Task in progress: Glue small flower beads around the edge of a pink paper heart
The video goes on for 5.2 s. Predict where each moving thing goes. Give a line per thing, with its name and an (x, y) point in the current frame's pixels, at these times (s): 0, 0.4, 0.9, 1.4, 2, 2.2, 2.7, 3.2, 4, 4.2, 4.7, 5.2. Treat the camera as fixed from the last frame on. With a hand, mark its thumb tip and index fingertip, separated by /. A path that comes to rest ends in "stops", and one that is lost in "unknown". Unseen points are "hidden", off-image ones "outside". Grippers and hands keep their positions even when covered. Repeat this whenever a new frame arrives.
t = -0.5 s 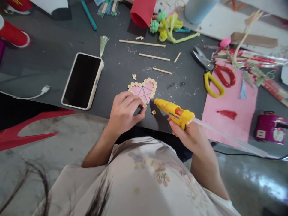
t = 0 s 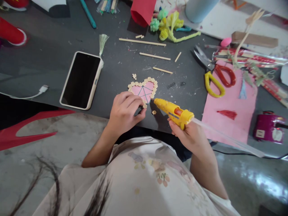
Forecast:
yellow hot glue gun: (175, 113) (175, 113) (176, 114) (187, 108) (174, 115) (187, 109) (188, 65) (175, 64) (177, 64) (180, 63) (178, 71) (177, 70)
small cream flower bead: (145, 106) (146, 107) (144, 103) (136, 96) (142, 107) (140, 103) (134, 107) (134, 108) (134, 108) (137, 109) (146, 109) (147, 109)
left hand: (142, 108)/(143, 106) (143, 108)/(144, 107) (141, 103)/(142, 102) (134, 97)/(135, 96) (139, 107)/(140, 107) (137, 104)/(138, 104) (131, 108)/(132, 107) (130, 109)/(132, 108) (131, 109)/(132, 108) (134, 110)/(136, 108) (145, 109)/(145, 109) (146, 110)/(146, 109)

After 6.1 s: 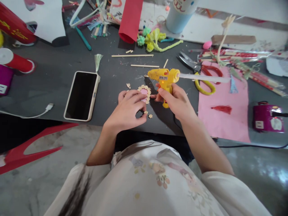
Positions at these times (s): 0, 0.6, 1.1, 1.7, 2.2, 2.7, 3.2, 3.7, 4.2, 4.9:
yellow hot glue gun: (164, 78) (172, 83) (170, 100) (168, 118) (168, 118) (168, 118) (170, 118) (167, 118) (163, 121) (163, 121)
right hand: (158, 87)/(159, 90) (166, 93)/(164, 96) unknown

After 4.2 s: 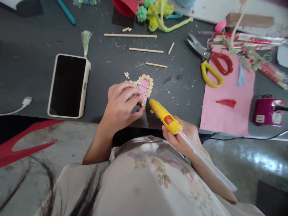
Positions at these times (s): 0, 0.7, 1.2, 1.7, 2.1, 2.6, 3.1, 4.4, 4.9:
yellow hot glue gun: (166, 116) (165, 116) (165, 117) (171, 117) (177, 114) (177, 114) (176, 114) (179, 114) (194, 111)
small cream flower bead: (144, 104) (143, 104) (143, 105) (146, 102) (147, 100) (147, 99) stops
left hand: (141, 105)/(142, 104) (142, 106)/(142, 104) (141, 105)/(142, 105) (143, 103)/(145, 102) (144, 101)/(145, 101) (144, 100)/(147, 96) stops
right hand: (164, 127)/(165, 124) (163, 126)/(166, 127) (164, 126)/(167, 128) (168, 127)/(166, 123) (172, 126)/(170, 123) (172, 125)/(170, 121) (172, 124)/(169, 121) (175, 125)/(172, 119) (187, 120)/(187, 115)

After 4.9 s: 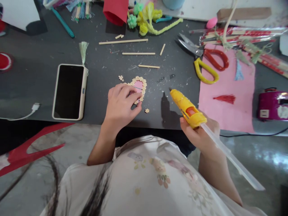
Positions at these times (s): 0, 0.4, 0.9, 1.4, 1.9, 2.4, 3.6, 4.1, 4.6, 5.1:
yellow hot glue gun: (188, 109) (206, 105) (215, 102) (214, 96) stops
left hand: (139, 101)/(142, 97) (138, 101)/(141, 97) (139, 100)/(142, 97) (138, 101)/(142, 97) (139, 101)/(142, 97) (136, 106)/(141, 104) (139, 102)/(142, 103) (139, 103)/(143, 103) (140, 102)/(143, 102) (139, 103)/(141, 103)
right hand: (181, 118)/(182, 113) (198, 116)/(200, 110) (209, 112)/(220, 102) (209, 106)/(221, 99) (167, 99)/(159, 96) (152, 95)/(146, 96) (150, 97)/(146, 98) (150, 99)/(147, 99) (150, 99)/(148, 100) (152, 96)/(149, 98)

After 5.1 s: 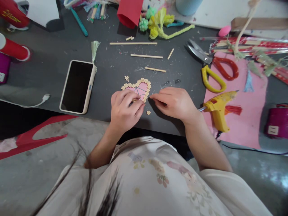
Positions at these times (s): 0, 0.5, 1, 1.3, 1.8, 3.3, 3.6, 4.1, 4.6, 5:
left hand: (141, 104)/(143, 104) (143, 105)/(146, 101) (148, 101)/(143, 98) (147, 100)/(144, 96) (146, 98)/(144, 97) (144, 101)/(142, 99) (143, 103)/(141, 101) stops
right hand: (155, 98)/(152, 100) (155, 98)/(150, 98) (158, 93)/(153, 94) (153, 93)/(146, 92) (150, 93)/(146, 95) (151, 95)/(143, 95) (150, 98)/(143, 98) stops

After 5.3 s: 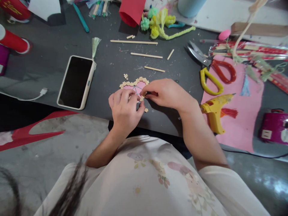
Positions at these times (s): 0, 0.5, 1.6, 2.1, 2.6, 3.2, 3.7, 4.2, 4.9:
right hand: (148, 95)/(141, 97) (148, 94)/(142, 94) (153, 92)/(148, 91) (152, 93)/(146, 91) (153, 94)/(146, 93) (150, 95)/(143, 94) (147, 97)/(140, 97) (146, 100)/(140, 99) (148, 96)/(142, 97)

